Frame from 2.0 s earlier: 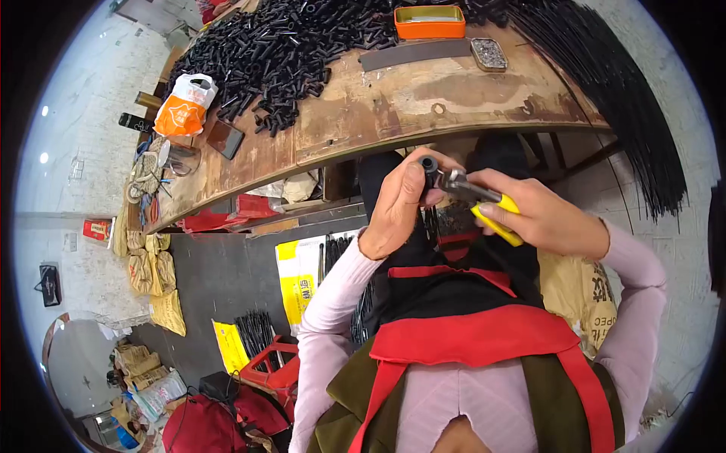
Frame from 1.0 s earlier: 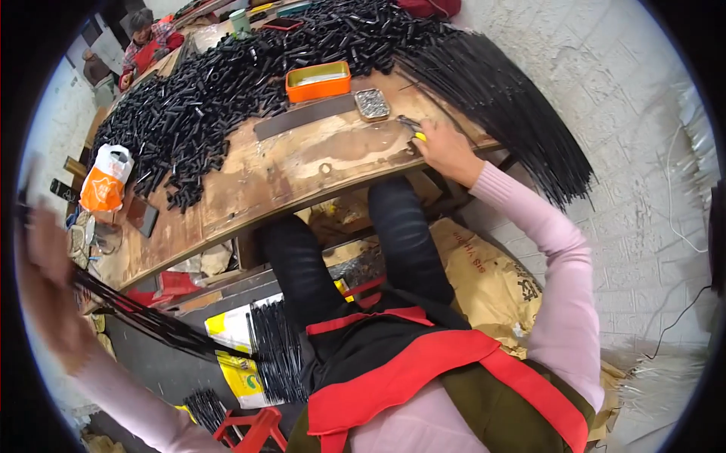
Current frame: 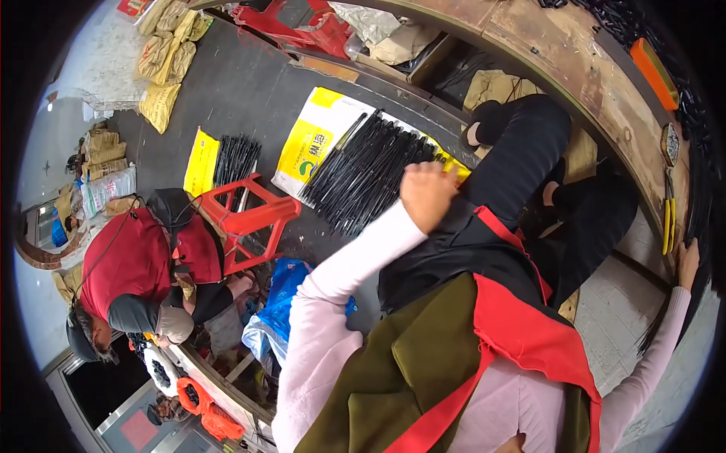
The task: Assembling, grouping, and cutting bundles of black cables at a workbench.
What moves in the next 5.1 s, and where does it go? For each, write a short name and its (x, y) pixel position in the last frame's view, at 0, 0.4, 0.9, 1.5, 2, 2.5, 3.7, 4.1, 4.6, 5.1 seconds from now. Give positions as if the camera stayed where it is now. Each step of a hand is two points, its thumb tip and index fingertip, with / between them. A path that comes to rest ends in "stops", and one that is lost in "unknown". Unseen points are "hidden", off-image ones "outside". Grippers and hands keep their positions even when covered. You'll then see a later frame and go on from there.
bundle of thin black ribs: hidden hidden hidden hidden hidden hidden (637, 43) (651, 59) (696, 160) (699, 193)
left hand: (453, 192)/(455, 167) (546, 233)/(562, 210) (524, 228)/(544, 211) (532, 248)/(550, 227) unknown
right hand: (687, 243)/(695, 238) (691, 239)/(698, 235) (674, 229)/(679, 228) unknown

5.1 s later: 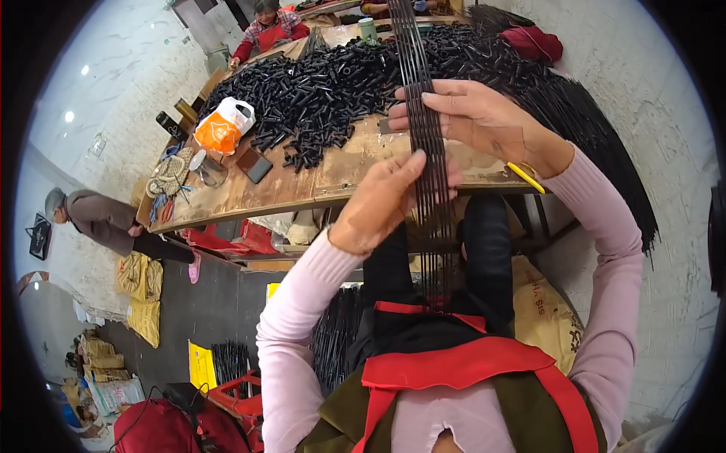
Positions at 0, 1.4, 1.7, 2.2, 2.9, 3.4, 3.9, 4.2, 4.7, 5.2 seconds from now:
bundle of thin black ribs: (428, 159) (421, 148) (422, 140) (425, 133) (419, 145) (416, 146) (417, 148) (417, 149) (418, 150) (423, 166)
thin silver wire: hidden hidden hidden hidden (434, 116) (428, 117) (429, 118) (433, 122) (426, 120) (439, 171)
left hand: (421, 155)/(447, 164) (420, 141)/(424, 131) (425, 152)/(429, 134) (431, 160)/(431, 129) (416, 133)/(421, 122) (416, 131)/(420, 119) (417, 134)/(422, 122) (419, 135)/(424, 122) (415, 135)/(420, 123) (420, 202)/(418, 160)
right hand: (426, 94)/(398, 101) (420, 189)/(410, 177) (438, 143)/(428, 134) (444, 96)/(443, 95) (465, 130)/(430, 113) (459, 131)/(430, 109) (465, 127)/(445, 107) (472, 130)/(453, 113) (468, 128)/(447, 110) (472, 102)/(461, 90)

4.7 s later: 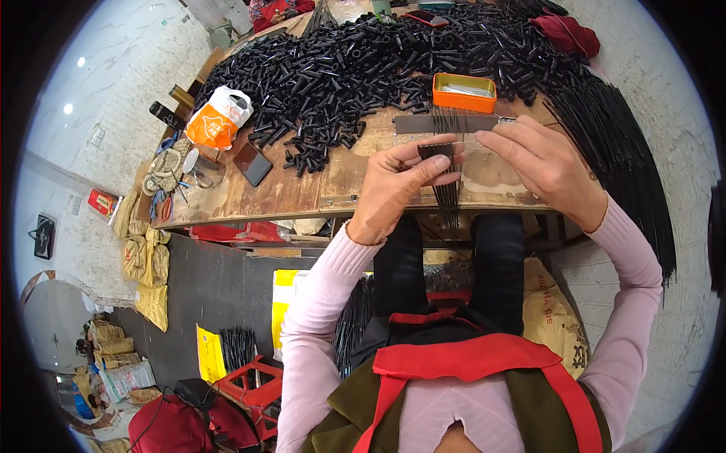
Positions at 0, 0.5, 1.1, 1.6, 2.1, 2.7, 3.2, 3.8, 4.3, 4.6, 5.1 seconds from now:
bundle of thin black ribs: (445, 177) (446, 180) (452, 175) (451, 180) (451, 182) (451, 179) (450, 209) stops
thin silver wire: (459, 142) (465, 195) (467, 234) (460, 248) (459, 250) (470, 236) (447, 333) (437, 338) (440, 338) (441, 337) (453, 326)
thin silver wire: hidden hidden hidden hidden hidden hidden hidden (459, 117) (453, 115) stops
left hand: (443, 159)/(449, 139) (439, 221)/(440, 172) (447, 212)/(472, 176) (442, 200)/(472, 176) (438, 210)/(472, 174) (442, 212)/(470, 175) (434, 214)/(471, 187) (432, 212)/(470, 187) unknown
right hand: (510, 157)/(489, 134) (517, 119)/(505, 103) (469, 93)/(466, 88) (474, 120)/(464, 111) (467, 119)/(458, 112) (465, 112)/(465, 108) (473, 89)/(473, 90) (475, 120)/(461, 113) (464, 117)/(455, 112) (458, 116)/(455, 112) (470, 115)/(468, 114)

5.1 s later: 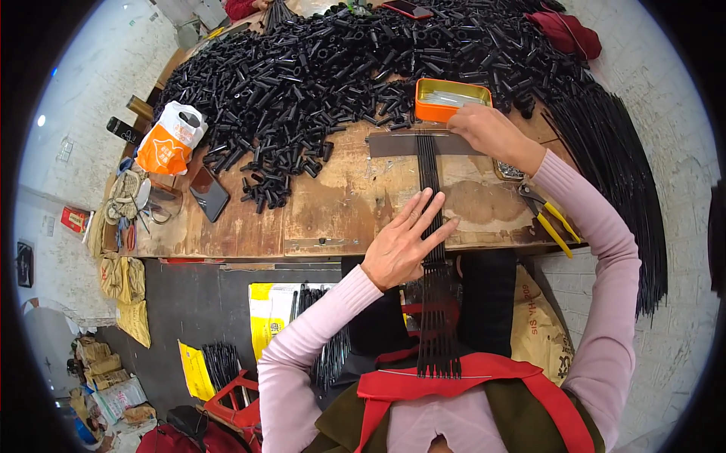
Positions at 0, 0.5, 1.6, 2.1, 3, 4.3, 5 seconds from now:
bundle of thin black ribs: (433, 251) (434, 246) (438, 252) (473, 282) (434, 268) (433, 263) (476, 376)
black plastic runner sleeve: hidden hidden hidden hidden hidden (342, 114) (513, 370)
left hand: (416, 252)/(457, 221) (416, 256)/(460, 218) (433, 241)/(432, 240) (487, 291)/(490, 267) (379, 215)/(382, 205) (350, 119)/(342, 112) (510, 371)/(524, 350)
right hand: (459, 131)/(456, 129) (451, 132)/(442, 118) (522, 226)/(527, 186) (513, 227)/(495, 232) (426, 266)/(422, 261) (426, 270)/(418, 267) (432, 309)/(420, 308)

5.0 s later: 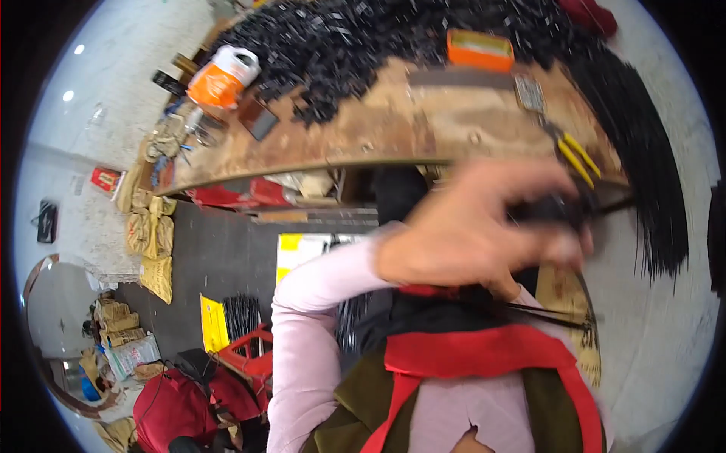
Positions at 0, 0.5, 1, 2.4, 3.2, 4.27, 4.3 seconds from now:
bundle of thin black ribs: (505, 301) (458, 301) (458, 305) stops
black plastic runner sleeve: (544, 212) (386, 196) (383, 211) (387, 227) stops
small black plastic hub: hidden (404, 189) (414, 203) (422, 208) stops
left hand: (542, 211)/(551, 190) (400, 186)/(407, 186) (406, 206)/(414, 204) (420, 224)/(423, 208) (421, 221)/(423, 204) (419, 225)/(425, 208) (420, 225)/(426, 209)
right hand: (462, 224)/(451, 225) (442, 258)/(439, 255) (442, 259)/(439, 258) (437, 261)/(437, 258) (441, 246)/(437, 242) stops

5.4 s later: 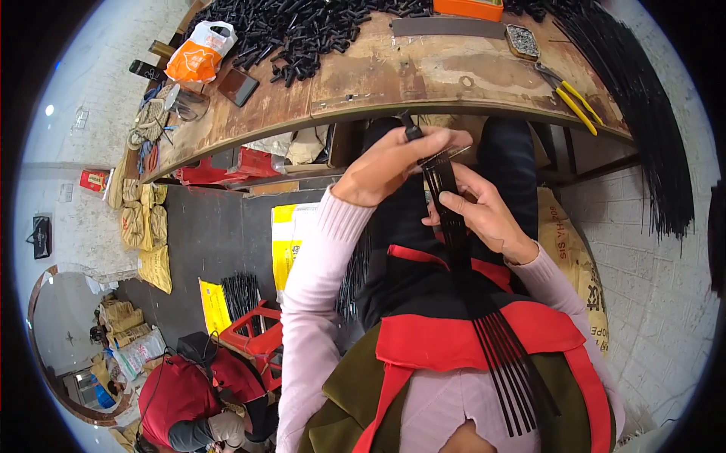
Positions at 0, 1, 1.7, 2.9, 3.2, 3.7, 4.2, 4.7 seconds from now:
bundle of thin black ribs: (459, 258) (458, 256) (460, 259) (457, 259) (452, 224) (429, 187) (417, 174) (411, 173)
thin silver wire: (445, 155) (441, 151) (442, 150) (440, 156) (448, 137) (427, 132) (424, 118) (415, 121)
black plastic runner sleeve: (412, 129) (413, 120) (413, 128) (414, 137) (410, 119) (391, 104) (384, 99) (376, 104)
left hand: (444, 138)/(463, 142) (418, 133)/(411, 116) (417, 143)/(410, 121) (416, 162)/(413, 128) (418, 162)/(411, 138) (402, 145)/(398, 119) (392, 134)/(395, 113) (387, 136)/(390, 116)
right hand: (442, 197)/(427, 173) (440, 191)/(427, 165) (443, 187)/(429, 167) (441, 194)/(423, 178) (438, 179)/(422, 159) (427, 165)/(418, 151) (421, 155)/(411, 148) (419, 156)/(410, 149)

